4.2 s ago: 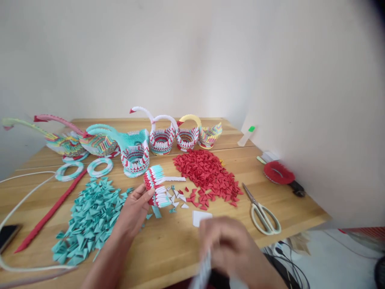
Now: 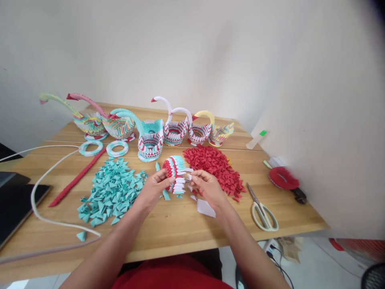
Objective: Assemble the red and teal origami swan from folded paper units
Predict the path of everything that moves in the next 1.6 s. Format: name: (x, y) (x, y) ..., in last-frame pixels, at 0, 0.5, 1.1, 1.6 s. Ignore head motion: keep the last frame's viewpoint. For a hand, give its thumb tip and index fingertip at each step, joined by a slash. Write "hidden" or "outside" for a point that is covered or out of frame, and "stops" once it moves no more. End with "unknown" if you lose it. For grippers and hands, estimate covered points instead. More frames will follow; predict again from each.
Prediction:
right hand: (192, 177)/(191, 175) (195, 176)/(195, 174) (199, 176)/(199, 175) (194, 179)/(195, 177)

